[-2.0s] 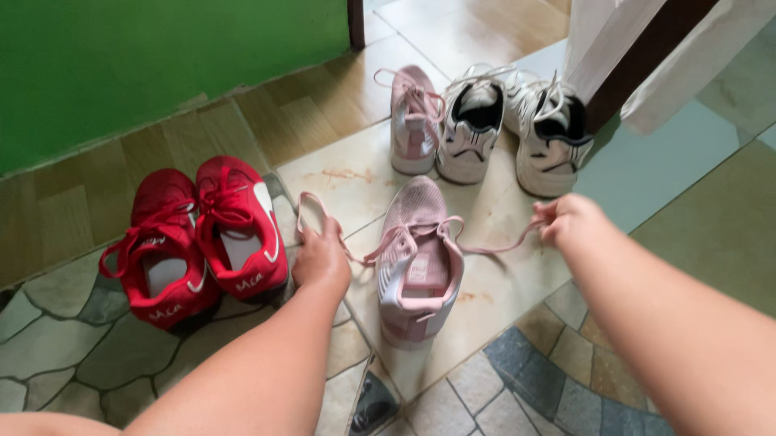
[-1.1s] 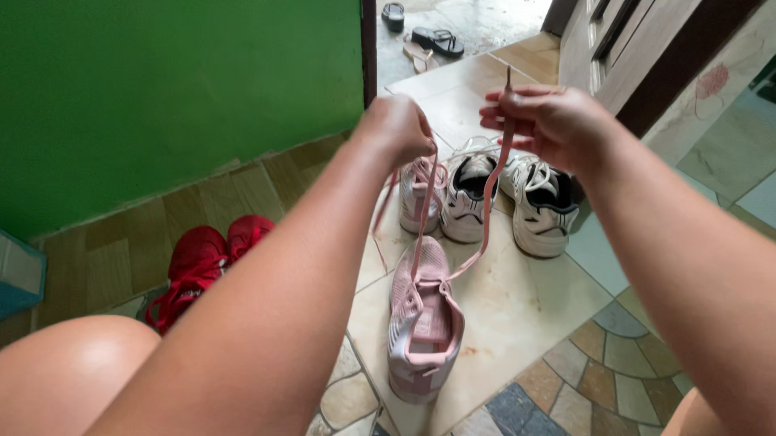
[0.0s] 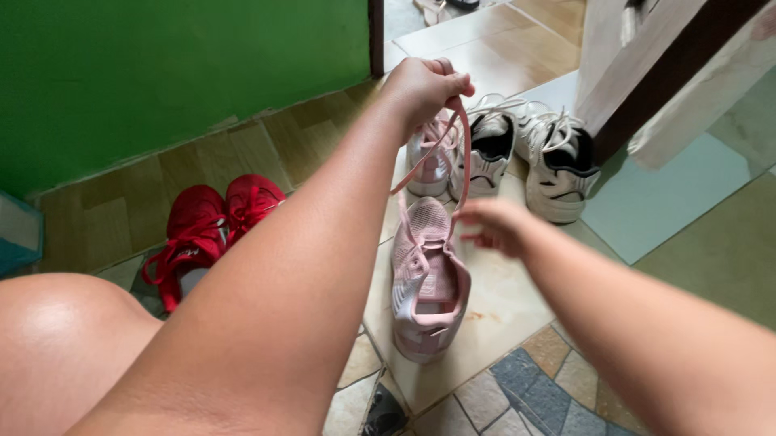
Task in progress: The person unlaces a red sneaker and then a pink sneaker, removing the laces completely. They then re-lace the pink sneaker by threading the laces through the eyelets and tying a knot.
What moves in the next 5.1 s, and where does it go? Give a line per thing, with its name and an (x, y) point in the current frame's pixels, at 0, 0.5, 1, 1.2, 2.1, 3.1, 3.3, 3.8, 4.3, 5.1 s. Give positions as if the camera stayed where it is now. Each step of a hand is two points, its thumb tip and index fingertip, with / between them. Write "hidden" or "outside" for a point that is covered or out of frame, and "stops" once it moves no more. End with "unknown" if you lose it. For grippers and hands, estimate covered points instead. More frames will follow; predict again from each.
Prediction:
pink sneaker: (429, 279) (423, 271) (434, 270) (436, 274) (445, 256) (445, 256) (445, 256) (451, 259) (420, 281) (425, 281)
pink shoelace: (446, 182) (428, 217) (432, 213) (438, 209) (483, 66) (458, 196) (440, 216) (455, 220) (418, 244) (426, 243)
left hand: (467, 82)/(467, 96) (427, 186)/(426, 190) (427, 162)/(429, 170) (454, 158)/(451, 162) outside outside (449, 161)/(426, 173) (445, 225)/(415, 216) (384, 219)/(382, 234) (403, 246)/(397, 250)
right hand: (460, 212)/(457, 212) (468, 220)/(456, 225) (482, 220)/(469, 224) (471, 166)/(452, 145) outside outside (477, 174)/(489, 196) (468, 213)/(474, 213) (460, 226)/(457, 229) (463, 206)/(446, 197)

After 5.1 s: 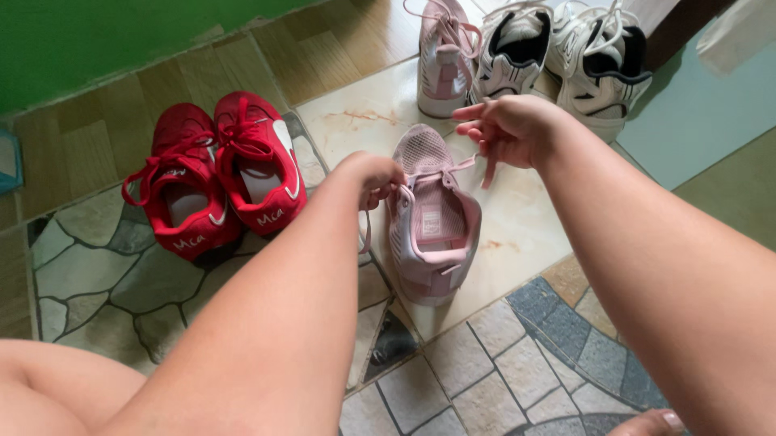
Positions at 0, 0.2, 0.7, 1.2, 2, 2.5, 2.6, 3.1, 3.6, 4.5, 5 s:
pink sneaker: (433, 216) (429, 217) (435, 220) (434, 218) (438, 211) (444, 199) (450, 195) (450, 197) (448, 197) (448, 206) (448, 206)
pink shoelace: (434, 173) (412, 183) (417, 185) (409, 183) (425, 175) (424, 169) (411, 174) (416, 173) (422, 166) (426, 167) (443, 169)
left hand: (410, 178)/(403, 182) (397, 183)/(395, 186) (402, 183)/(406, 175) (399, 181)/(403, 177) (390, 186)/(386, 186) (393, 186)/(388, 188) (350, 208)/(345, 206) (413, 184)/(408, 186) (384, 123)/(389, 134) (358, 169)/(357, 173) (455, 150)/(482, 115)
right hand: (478, 129)/(458, 120) (428, 173)/(422, 184) (440, 213)/(452, 197) (426, 200)/(437, 216) (474, 191)/(484, 191) (486, 178)/(489, 179) (492, 171)/(495, 175) (487, 177)/(492, 176) (478, 168)/(488, 167) (506, 165)/(505, 175) (460, 150)/(461, 156)

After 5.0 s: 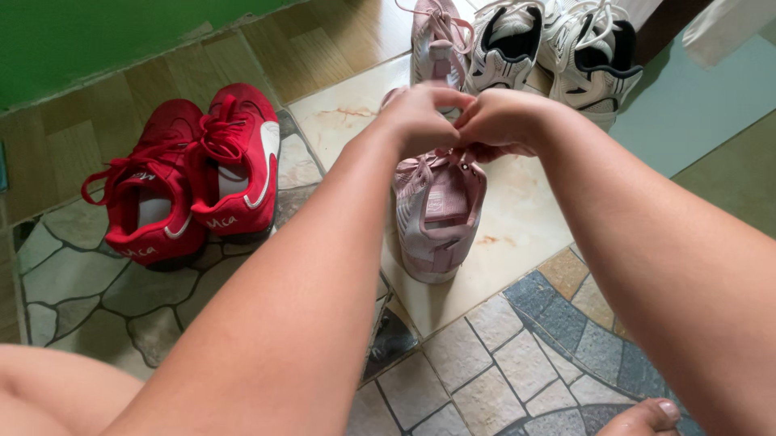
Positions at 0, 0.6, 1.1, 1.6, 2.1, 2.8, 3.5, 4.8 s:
pink sneaker: (436, 200) (439, 196) (437, 183) (422, 217) (420, 223) (423, 223) (419, 212) (413, 214)
pink shoelace: (430, 161) (421, 158) (422, 149) (424, 176) (359, 186) (404, 193) (414, 180) (437, 183)
left hand: (441, 142)/(468, 106) (432, 156)/(448, 134) (399, 154)/(399, 152) (434, 190)/(425, 190) (432, 179)/(422, 176) (387, 207)/(381, 197) (379, 199)/(375, 194) (363, 201)/(356, 196)
right hand: (447, 141)/(448, 148) (441, 148)/(455, 157) (462, 151)/(460, 146) (449, 181)/(444, 178) (443, 167)/(436, 175) (456, 193)/(451, 189) (467, 192)/(453, 185) (504, 205)/(507, 207)

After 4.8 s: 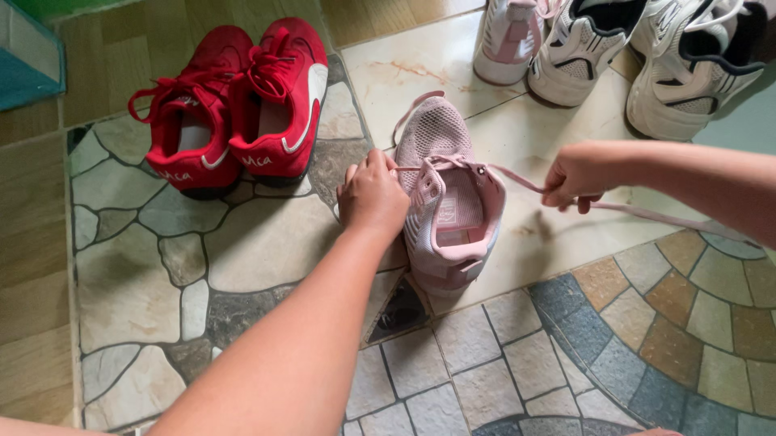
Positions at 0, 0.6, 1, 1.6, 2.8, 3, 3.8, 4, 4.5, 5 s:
pink shoelace: (479, 167) (464, 168) (463, 162) (464, 151) (420, 169) (422, 171) (434, 168) (429, 166) (426, 172) (420, 166)
red sneaker with white stripe: (279, 102) (279, 102) (279, 102) (279, 102) (279, 102) (279, 102) (301, 85) (304, 91) stops
left hand: (396, 174)/(389, 167) (382, 179)/(378, 181) (425, 85)/(450, 121) (424, 110)/(434, 121) (416, 179)/(414, 182) (414, 172)/(413, 177) (420, 189)/(418, 168) (391, 184)/(390, 179) (409, 189)/(406, 187) (389, 119)/(398, 133)
right hand: (549, 204)/(552, 207) (508, 173)/(510, 182) (509, 98)/(483, 103) (530, 123)/(511, 119) (439, 181)/(437, 182) (444, 181)/(437, 177) (479, 175)/(503, 180) (491, 174)/(502, 181) (489, 167)/(507, 173) (488, 128)/(497, 128)

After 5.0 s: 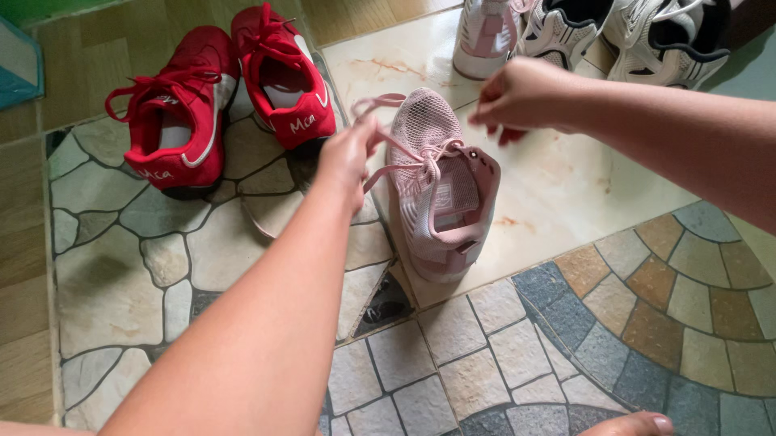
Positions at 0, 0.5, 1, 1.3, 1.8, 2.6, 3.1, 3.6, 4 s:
pink shoelace: (406, 157) (407, 154) (434, 152) (432, 153) (362, 174) (376, 169) (459, 146) (468, 157) (454, 152)
left hand: (373, 110)/(383, 125) (375, 83)/(377, 107) (419, 122)/(451, 84) (449, 139)/(453, 127) (463, 155)/(462, 147) (453, 167)/(444, 136) (450, 155)/(410, 111) (418, 152)/(386, 120) (418, 153)/(389, 119)
right hand: (471, 116)/(480, 117) (456, 111)/(472, 113) (465, 131)/(484, 145) (457, 143)/(476, 160) (492, 159)/(483, 153) (479, 159)/(472, 157) (577, 189)/(552, 176) (588, 188)/(587, 192) (492, 157)/(491, 159)

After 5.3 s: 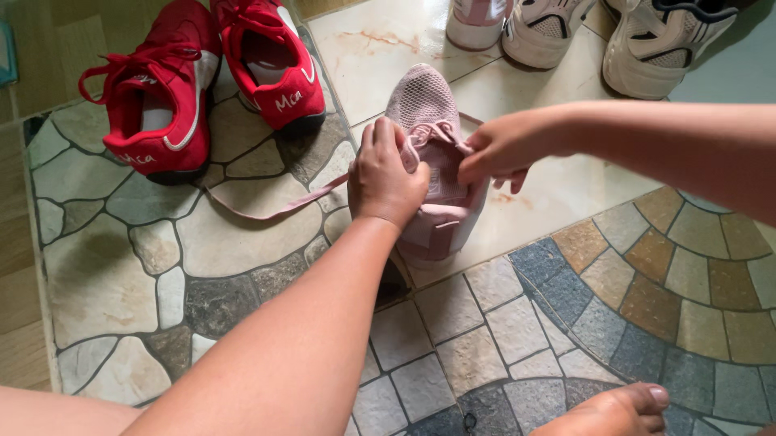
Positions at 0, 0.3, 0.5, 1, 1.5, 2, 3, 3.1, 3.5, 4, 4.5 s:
pink sneaker: (434, 167) (425, 170) (426, 171) (423, 175) (427, 168) (437, 160) (435, 151) (437, 153) (433, 158) (434, 163) (443, 157)
pink shoelace: (427, 133) (427, 133) (427, 133) (428, 142) (452, 133) (415, 128) (413, 123) (412, 125) (407, 132) (413, 138) (441, 123)
left hand: (419, 162)/(398, 138) (389, 161)/(395, 153) (386, 163)/(388, 155) (378, 137)/(358, 155) (404, 151)/(396, 151) (400, 146)/(402, 125) (404, 138)/(401, 114) (403, 140)/(398, 117) (401, 142)/(392, 121) (409, 145)/(411, 141) (418, 152)/(413, 139)
right hand: (461, 175)/(477, 183) (472, 182)/(471, 145) (470, 187)/(467, 151) (569, 125)/(570, 126) outside/(498, 8) (441, 117)/(413, 105) (431, 132)/(430, 126) (431, 131)/(430, 126) (423, 135)/(431, 129) (416, 141)/(431, 137) (477, 144)/(503, 137)

